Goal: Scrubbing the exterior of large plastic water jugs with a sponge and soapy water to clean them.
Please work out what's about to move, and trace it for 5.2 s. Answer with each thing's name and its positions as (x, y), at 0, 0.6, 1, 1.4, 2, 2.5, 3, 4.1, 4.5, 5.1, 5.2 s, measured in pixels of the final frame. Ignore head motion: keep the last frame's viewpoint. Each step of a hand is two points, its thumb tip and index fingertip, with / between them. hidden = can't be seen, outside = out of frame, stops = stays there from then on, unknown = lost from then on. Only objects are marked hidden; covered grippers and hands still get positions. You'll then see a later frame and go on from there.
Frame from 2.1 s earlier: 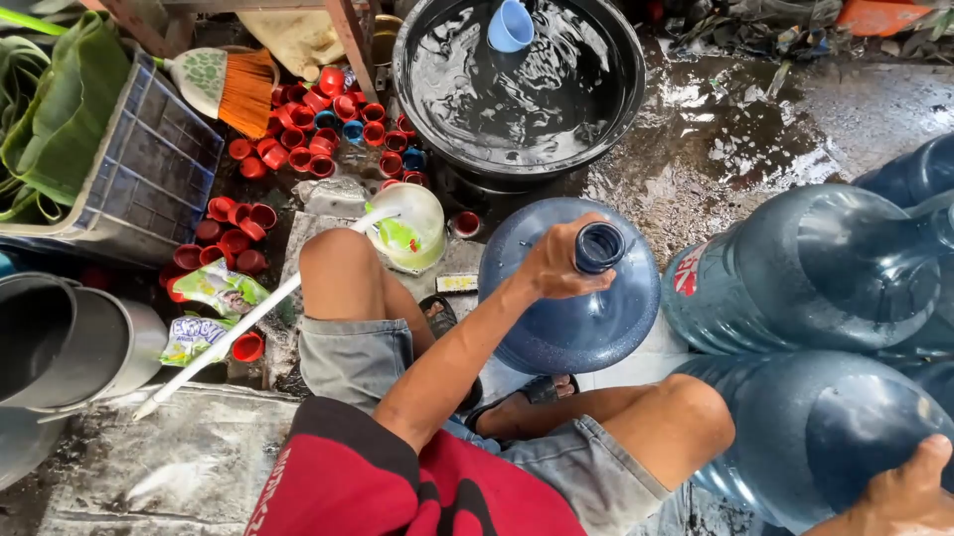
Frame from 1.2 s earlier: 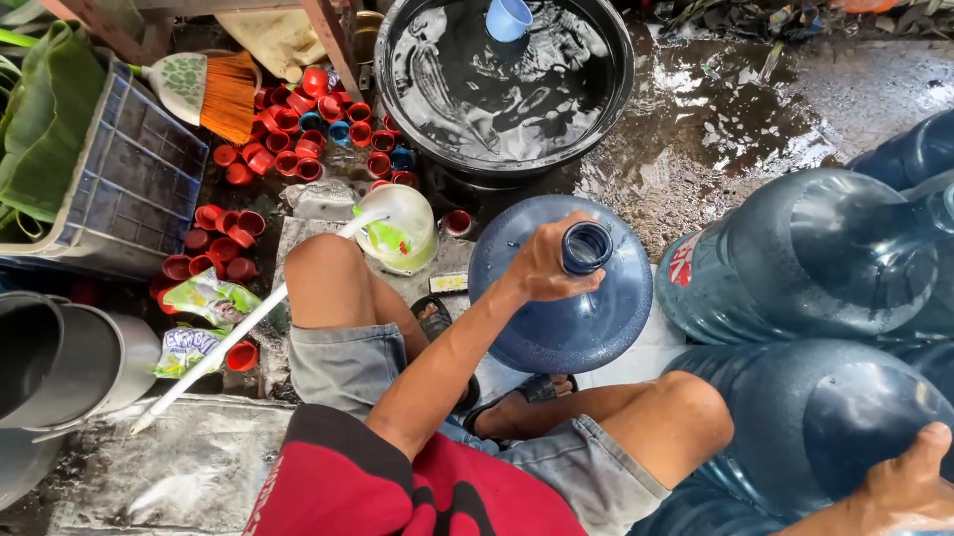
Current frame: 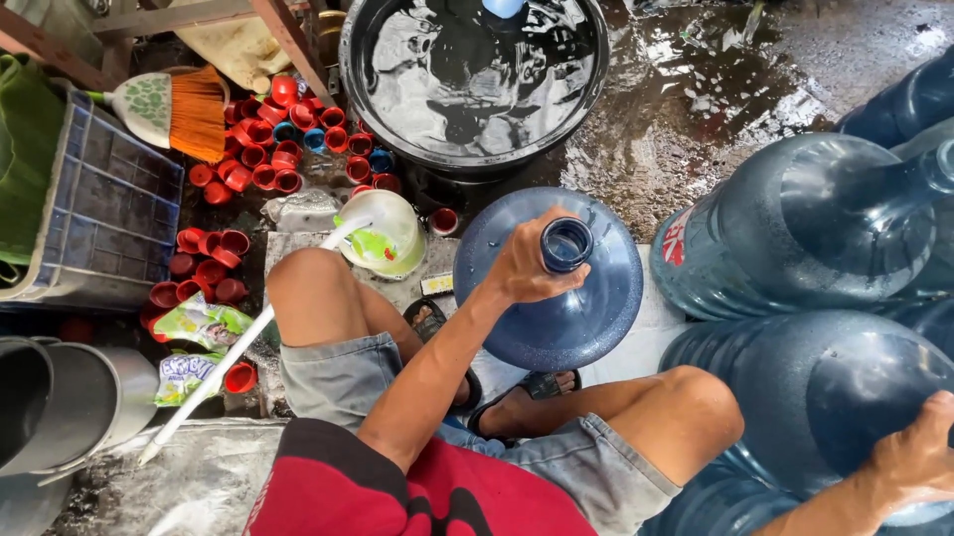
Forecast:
large blue plastic water jug: (547, 278) (554, 283) (563, 289) (568, 268) (602, 257) (611, 248) (632, 252) (623, 251) (626, 248) (622, 245) (617, 243)
small dark scrub brush: (437, 284) (437, 284) (437, 284) (437, 284) (437, 284) (466, 275) hidden (604, 191) (610, 222) (609, 226) (604, 274)
left hand: (586, 275)/(581, 235) (587, 279)/(586, 241) (596, 283)/(595, 247) (619, 248)/(611, 221) (446, 248)/(448, 246) (465, 300)/(447, 277) (417, 244)/(403, 234) (551, 238)/(575, 213) (549, 268)/(589, 240) (562, 276)/(575, 221) (570, 319)/(594, 283)
right hand: (950, 400)/(942, 405) (953, 416)/outside outside (938, 393)/(921, 405) (603, 224)/(630, 208) (602, 225)/(627, 210) (615, 222)/(652, 207) (620, 212)/(646, 205) (625, 206)/(655, 203) (616, 208)/(653, 197) (617, 209)/(649, 196)

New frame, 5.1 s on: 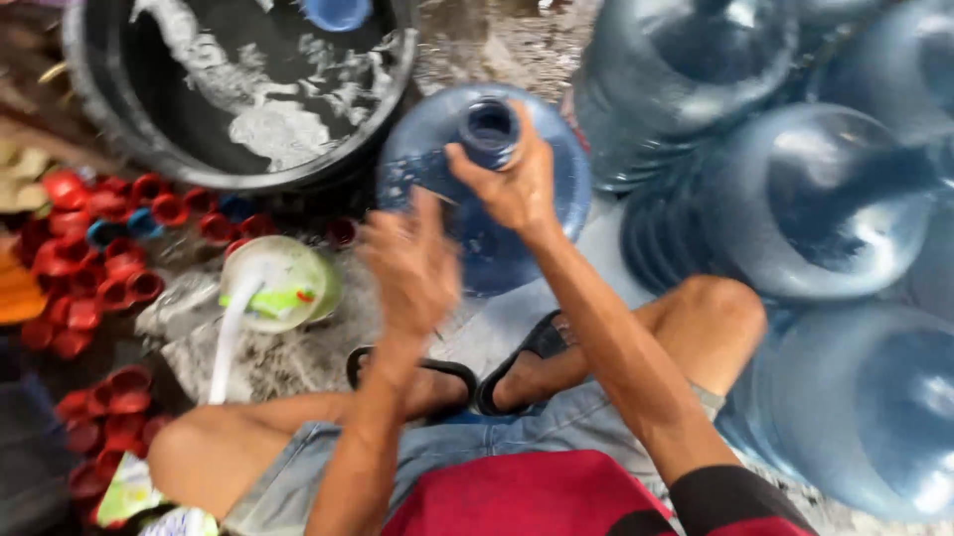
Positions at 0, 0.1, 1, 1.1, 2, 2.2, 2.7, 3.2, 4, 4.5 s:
small dark scrub brush: (437, 213) (460, 267) (421, 283) (380, 249) (467, 283) (416, 233) (362, 181) (415, 240) (382, 237) (330, 220)
left hand: (452, 247)/(424, 188) (483, 288)/(481, 243) (468, 303)/(436, 282) (423, 269)/(405, 239) (492, 286)/(508, 259) (464, 247)/(473, 215) (417, 187)/(405, 153) (450, 251)/(468, 220) (438, 243)/(443, 215) (395, 210)/(361, 185)
right hand: (453, 154)/(481, 119) (453, 158)/(475, 123) (457, 144)/(479, 111) (459, 147)/(481, 122) (471, 167)/(480, 145) (473, 170)/(477, 150) (476, 167)/(481, 140) (475, 152)/(483, 116) stops

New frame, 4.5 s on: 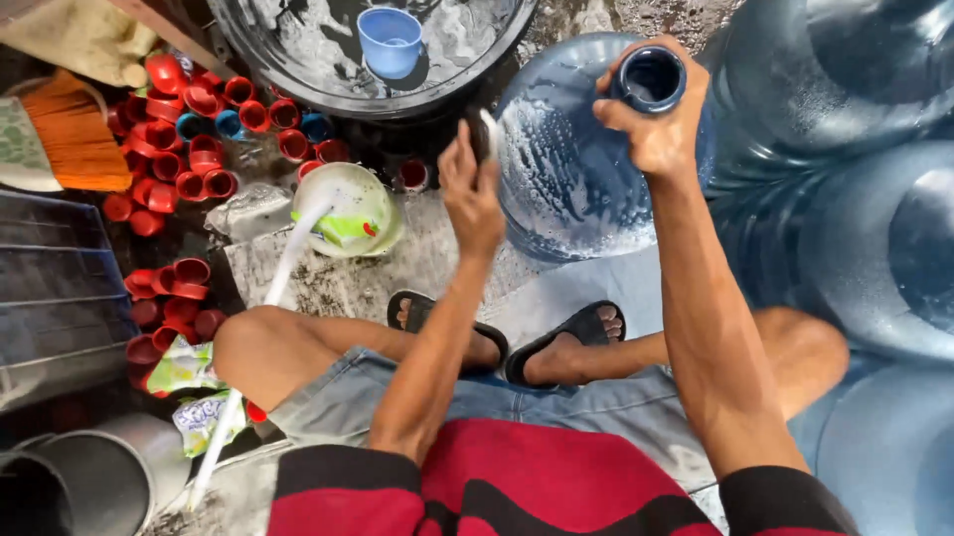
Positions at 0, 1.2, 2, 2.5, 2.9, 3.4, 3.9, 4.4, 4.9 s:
large blue plastic water jug: (599, 147) (601, 153) (596, 163) (598, 168) (590, 162) (599, 160) stops
small dark scrub brush: (481, 137) (578, 199) (529, 153) (510, 146) (484, 126) (492, 215) (491, 198) (495, 223) (479, 213)
left hand: (493, 156)/(467, 122) (581, 222)/(587, 184) (543, 180)/(549, 148) (518, 166)/(525, 134) (488, 156)/(475, 116) (512, 231)/(475, 199) (504, 216)/(473, 185) (513, 232)/(468, 204) (499, 229)/(457, 193)
right hand: (599, 112)/(622, 69) (588, 122)/(597, 88) (581, 118)/(599, 95) (585, 129)/(596, 102) (592, 124)/(610, 87) (592, 112)/(606, 85) (598, 118)/(622, 76) (594, 108)/(619, 64) (594, 114)/(616, 71)

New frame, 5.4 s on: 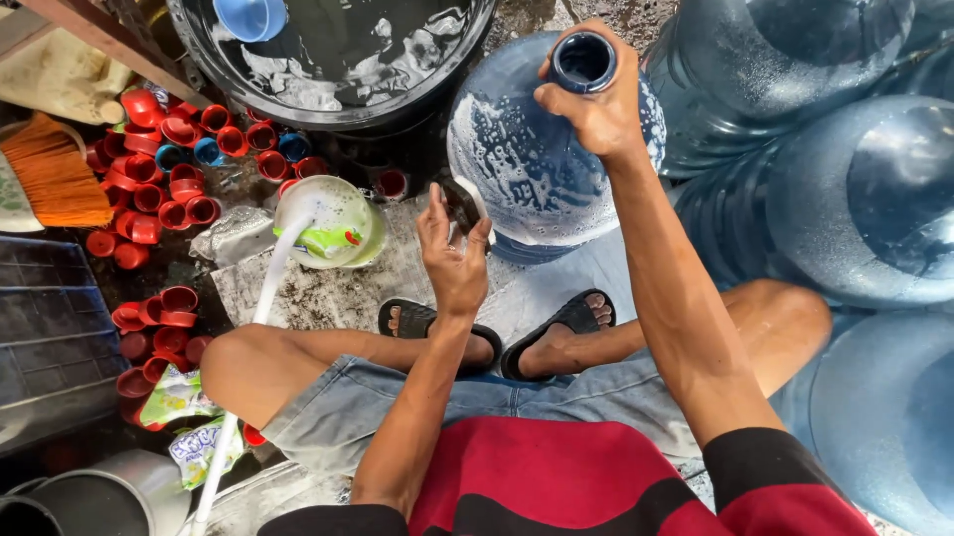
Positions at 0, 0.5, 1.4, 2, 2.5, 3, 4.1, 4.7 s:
small dark scrub brush: (461, 204) (467, 195) (519, 148) (474, 152) (442, 114) (470, 72) (448, 144) (519, 175)
left hand: (488, 223)/(438, 185) (486, 211)/(461, 175) (516, 171)/(527, 134) (477, 183)/(478, 138) (447, 135)/(435, 88) (474, 81)/(477, 54) (457, 154)/(429, 121) (532, 169)/(551, 154)
right hand: (538, 97)/(553, 53) (539, 103)/(560, 58) (548, 120)/(565, 93) (557, 119)/(562, 82) (558, 119)/(564, 82) (552, 119)/(557, 80) stops

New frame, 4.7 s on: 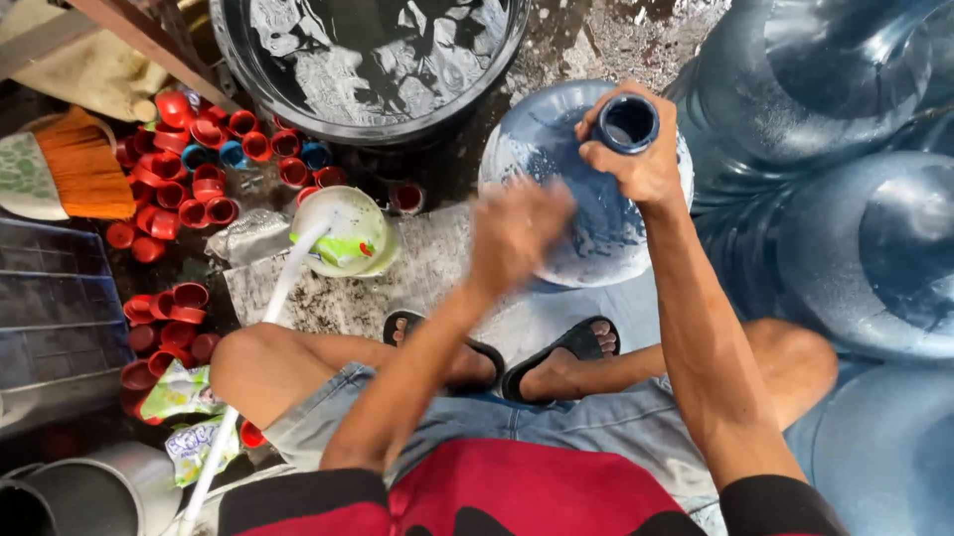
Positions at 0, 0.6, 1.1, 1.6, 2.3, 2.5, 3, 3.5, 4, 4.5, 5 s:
small dark scrub brush: (549, 211) (575, 253) (513, 155) (536, 246) (475, 232) (460, 188) (540, 253) (515, 171) (511, 179) (515, 274) (492, 262)
left hand: (562, 206)/(582, 193) (573, 267)/(600, 239) (522, 167)/(530, 139) (548, 272)/(552, 239) (483, 236)/(452, 209) (466, 198)/(439, 172) (563, 274)/(553, 243) (514, 182)/(533, 159) (498, 203)/(527, 175) (524, 300)/(521, 268) (505, 274)/(471, 248)
right hand: (586, 152)/(593, 121) (581, 121)/(634, 97) (566, 176)/(581, 147) (567, 175)/(580, 145) (569, 160)/(583, 135) (580, 160)/(590, 123) (582, 138)/(605, 110) (559, 169)/(577, 146) (566, 177)/(576, 137) (585, 175)/(599, 137) (572, 167)/(594, 144)

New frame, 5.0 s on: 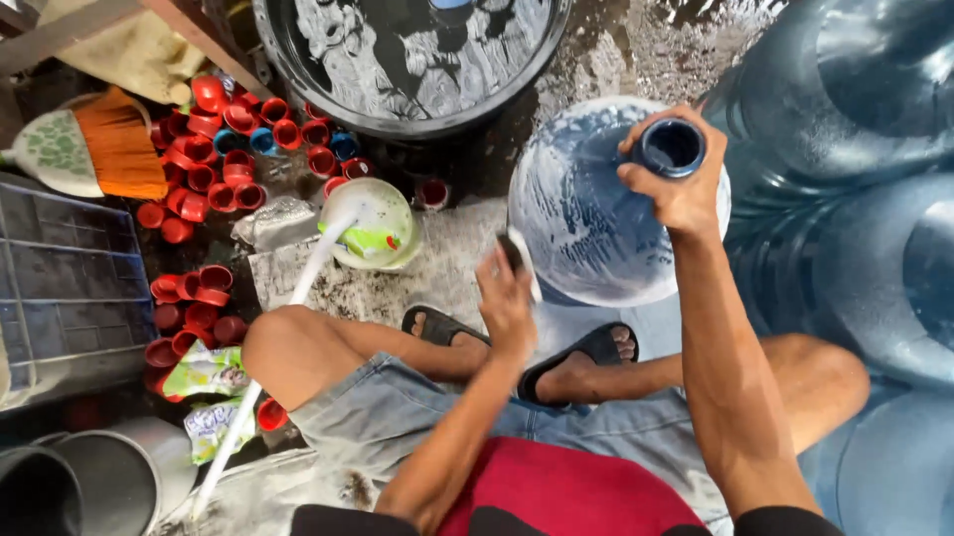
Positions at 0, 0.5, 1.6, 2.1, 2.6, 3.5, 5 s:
large blue plastic water jug: (617, 203) (615, 190) (637, 177) (629, 186) (641, 216) (655, 206) (646, 211)
small dark scrub brush: (516, 259) (514, 160) (605, 222) (720, 167) (714, 146) (750, 119) (747, 231)
left hand: (528, 272)/(496, 244) (519, 180)/(517, 147) (573, 244)/(597, 204) (702, 151)/(676, 118) (692, 191)/(692, 163) (695, 221)/(636, 136) (696, 181)/(690, 160)
right hand: (610, 167)/(634, 145) (611, 150)/(632, 115) (588, 254)/(605, 209) (702, 193)/(717, 156) (700, 166)/(706, 135) (738, 152)/(750, 109) (721, 243)/(755, 209)

